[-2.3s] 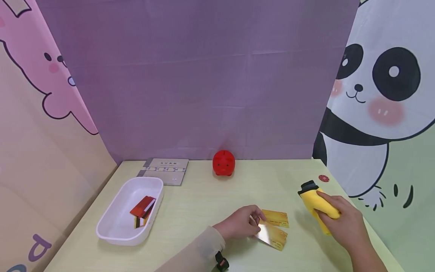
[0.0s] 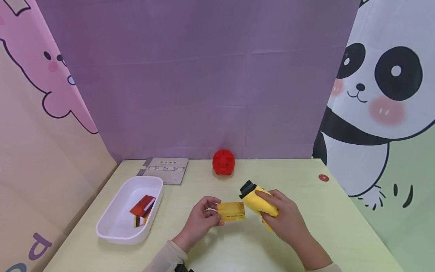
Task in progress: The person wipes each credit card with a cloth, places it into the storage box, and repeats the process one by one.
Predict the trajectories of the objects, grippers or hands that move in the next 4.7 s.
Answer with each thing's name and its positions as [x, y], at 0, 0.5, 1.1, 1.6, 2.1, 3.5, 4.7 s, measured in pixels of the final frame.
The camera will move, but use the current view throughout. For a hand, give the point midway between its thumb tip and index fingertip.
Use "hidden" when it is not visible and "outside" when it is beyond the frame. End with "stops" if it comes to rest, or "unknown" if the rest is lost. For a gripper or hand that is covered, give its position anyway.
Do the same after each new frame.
yellow cloth with black edge: [257, 200] [254, 203] [245, 212] [246, 212] [243, 214] [250, 210] [264, 202]
right hand: [266, 200] [264, 204] [256, 214] [256, 215] [255, 216] [261, 211] [275, 204]

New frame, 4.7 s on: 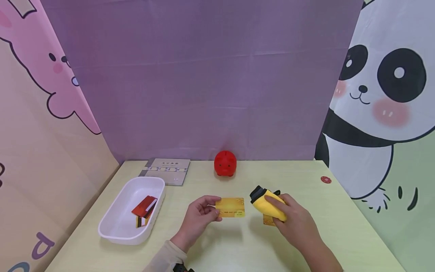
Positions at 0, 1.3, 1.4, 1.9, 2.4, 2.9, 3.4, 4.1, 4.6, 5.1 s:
yellow cloth with black edge: [266, 203] [266, 203] [265, 202] [258, 205] [248, 213] [247, 214] [246, 215] [250, 213] [246, 214] [253, 211]
gold credit card: [230, 208] [226, 205] [227, 206] [232, 210] [228, 212] [230, 217] [228, 214] [229, 208] [230, 215] [233, 213]
left hand: [228, 202] [225, 198] [225, 199] [230, 203] [234, 206] [236, 208] [237, 208] [232, 203] [236, 208] [235, 207]
right hand: [277, 206] [276, 205] [276, 204] [268, 207] [259, 215] [258, 216] [257, 217] [259, 215] [256, 216] [263, 214]

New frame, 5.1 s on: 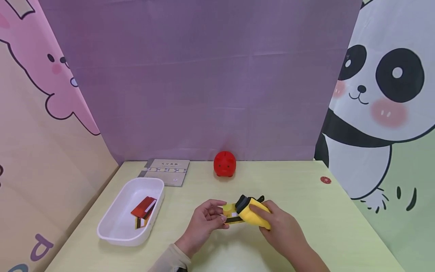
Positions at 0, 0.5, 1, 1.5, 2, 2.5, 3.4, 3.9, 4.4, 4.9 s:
yellow cloth with black edge: [252, 212] [259, 208] [266, 204] [277, 200] [288, 199] [291, 200] [292, 200] [293, 200] [298, 199] [305, 200]
gold credit card: [232, 214] [232, 209] [224, 199] [204, 189] [166, 182] [138, 191] [146, 207] [143, 214] stops
left hand: [234, 208] [230, 204] [222, 197] [203, 190] [170, 184] [144, 191] [151, 203] [150, 201] [156, 188] [181, 184]
right hand: [262, 214] [268, 211] [277, 206] [286, 202] [296, 200] [297, 200] [298, 199] [300, 200] [305, 199] [311, 200]

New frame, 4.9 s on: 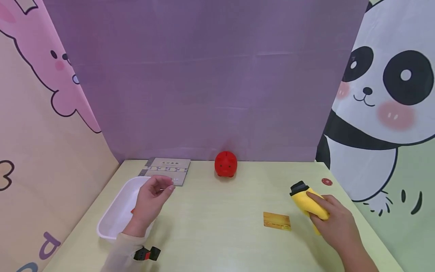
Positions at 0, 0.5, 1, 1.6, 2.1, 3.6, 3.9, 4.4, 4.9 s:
yellow cloth with black edge: [308, 201] [315, 202] [320, 202] [321, 203] [323, 202] [321, 203] stops
left hand: [183, 182] [212, 186] [237, 191] [257, 201] [267, 207] [277, 219] stops
right hand: [314, 201] [321, 200] [325, 199] stops

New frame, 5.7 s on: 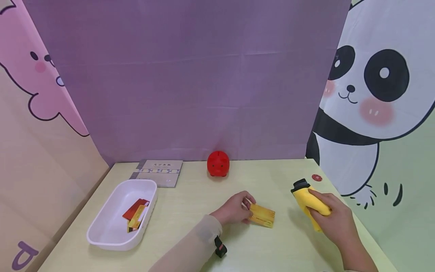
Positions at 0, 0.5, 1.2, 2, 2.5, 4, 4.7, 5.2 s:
yellow cloth with black edge: [309, 200] [303, 201] [291, 200] [267, 198] [249, 204] [241, 213] [240, 214] [251, 209]
gold credit card: [262, 216] [255, 211] [239, 212] [226, 213] [225, 214] [224, 216] [226, 221] [228, 216]
left hand: [261, 206] [254, 202] [238, 203] [224, 206] [223, 206] [227, 209] [231, 212] [225, 207]
right hand: [313, 197] [308, 198] [297, 199] [275, 197] [259, 204] [252, 216] [251, 216] [261, 211]

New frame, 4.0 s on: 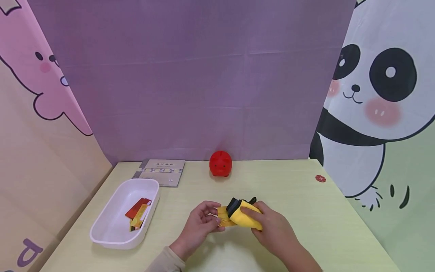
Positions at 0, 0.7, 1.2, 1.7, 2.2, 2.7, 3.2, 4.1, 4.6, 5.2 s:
yellow cloth with black edge: [243, 214] [242, 214] [253, 210] [259, 205] [260, 206] [259, 205] [260, 205] [258, 205] [246, 212] [237, 219]
right hand: [254, 216] [253, 216] [264, 212] [269, 207] [269, 207] [269, 207] [270, 207] [269, 207] [257, 214] [248, 221]

